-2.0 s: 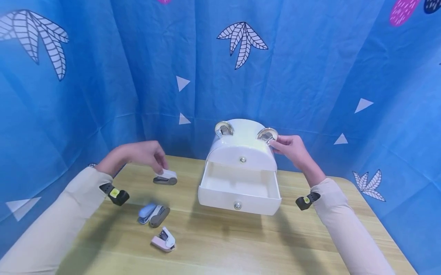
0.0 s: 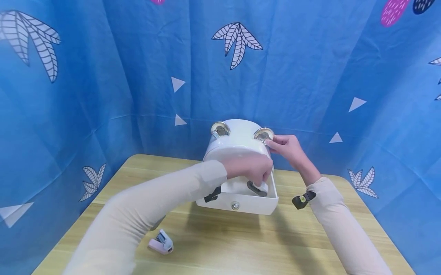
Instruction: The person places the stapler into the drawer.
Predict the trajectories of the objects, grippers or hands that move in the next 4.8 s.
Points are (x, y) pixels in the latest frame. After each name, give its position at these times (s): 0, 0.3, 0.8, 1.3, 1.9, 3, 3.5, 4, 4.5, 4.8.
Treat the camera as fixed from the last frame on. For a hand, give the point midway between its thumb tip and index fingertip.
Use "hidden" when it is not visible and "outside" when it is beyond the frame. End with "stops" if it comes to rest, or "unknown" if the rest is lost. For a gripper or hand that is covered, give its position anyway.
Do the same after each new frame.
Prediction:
blue stapler: (142, 216) (142, 216) (142, 216) (142, 216) (142, 216) (144, 215) (144, 213) (145, 211) (153, 189) (170, 175)
left hand: (255, 180) (255, 181) (256, 180) (254, 181) (197, 164) (138, 214) (136, 217) (136, 211) (145, 188) (163, 174)

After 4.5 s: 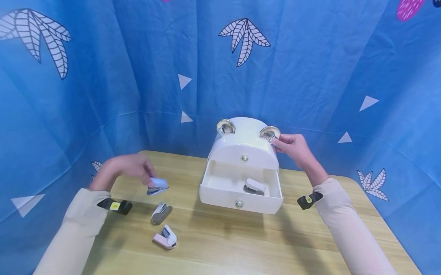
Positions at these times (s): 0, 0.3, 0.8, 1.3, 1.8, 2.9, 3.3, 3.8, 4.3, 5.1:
blue stapler: (158, 186) (174, 172) (214, 162) (228, 173) (232, 178) (226, 182) stops
left hand: (151, 184) (168, 170) (208, 161) (223, 172) (225, 176) (224, 171) (228, 169) (233, 179) (236, 222) (238, 210)

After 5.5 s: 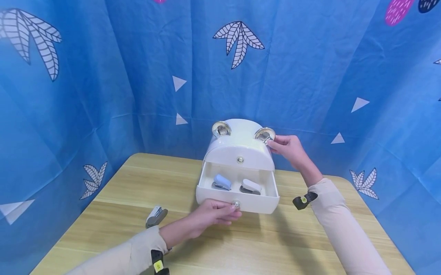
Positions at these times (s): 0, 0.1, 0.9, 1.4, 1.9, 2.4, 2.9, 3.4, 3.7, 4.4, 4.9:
white rectangular drawer with pearl knob: (236, 202) (236, 200) (238, 181) (238, 175) stops
white curved drawer with pearl knob: hidden hidden hidden (236, 191) (236, 191) (236, 191) (236, 191) (236, 192) (236, 192) (235, 191) (234, 200)
left hand: (235, 210) (236, 209) (236, 187) (236, 181) (231, 185) (230, 194) (233, 193) (233, 195) (233, 195) (232, 195) (232, 205)

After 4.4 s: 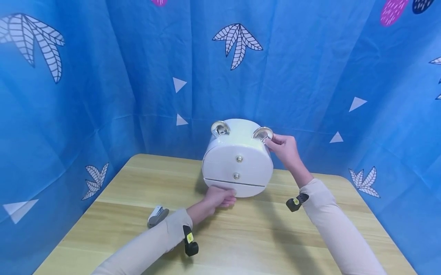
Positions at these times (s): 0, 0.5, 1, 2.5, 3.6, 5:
white and grey stapler: (158, 216) (158, 216) (158, 216) (158, 216) (162, 209) (213, 193)
white curved drawer with pearl knob: (235, 190) (235, 199) (234, 211) (233, 217) stops
left hand: (233, 194) (232, 205) (232, 218) (167, 203) (155, 209) (208, 195)

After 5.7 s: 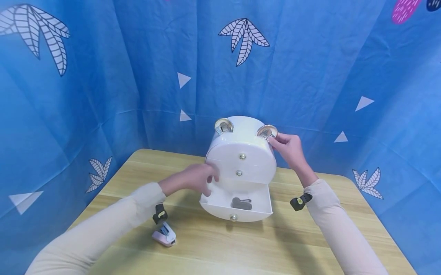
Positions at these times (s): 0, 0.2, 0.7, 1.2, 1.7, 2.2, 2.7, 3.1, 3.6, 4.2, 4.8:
pink and white stapler: (165, 236) (165, 236) (165, 236) (165, 236) (174, 228) (181, 220) (182, 198) (193, 180) (207, 180) (211, 184) (214, 186)
left hand: (209, 188) (205, 191) (182, 208) (166, 233) (168, 227) (171, 221) (173, 199) (185, 183) (203, 183) (203, 185) (208, 189)

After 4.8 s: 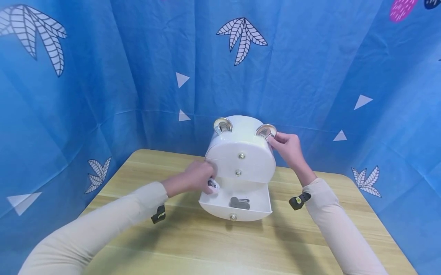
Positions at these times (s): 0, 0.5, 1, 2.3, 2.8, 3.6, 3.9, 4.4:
pink and white stapler: (213, 186) (230, 192) stops
white curved drawer with pearl knob: (234, 215) (234, 215) (234, 215) (234, 215) (235, 215) (234, 212) (235, 208) (235, 200)
left hand: (208, 189) (210, 188) (211, 187) (227, 227) (231, 223) (231, 219) (231, 215) (231, 208)

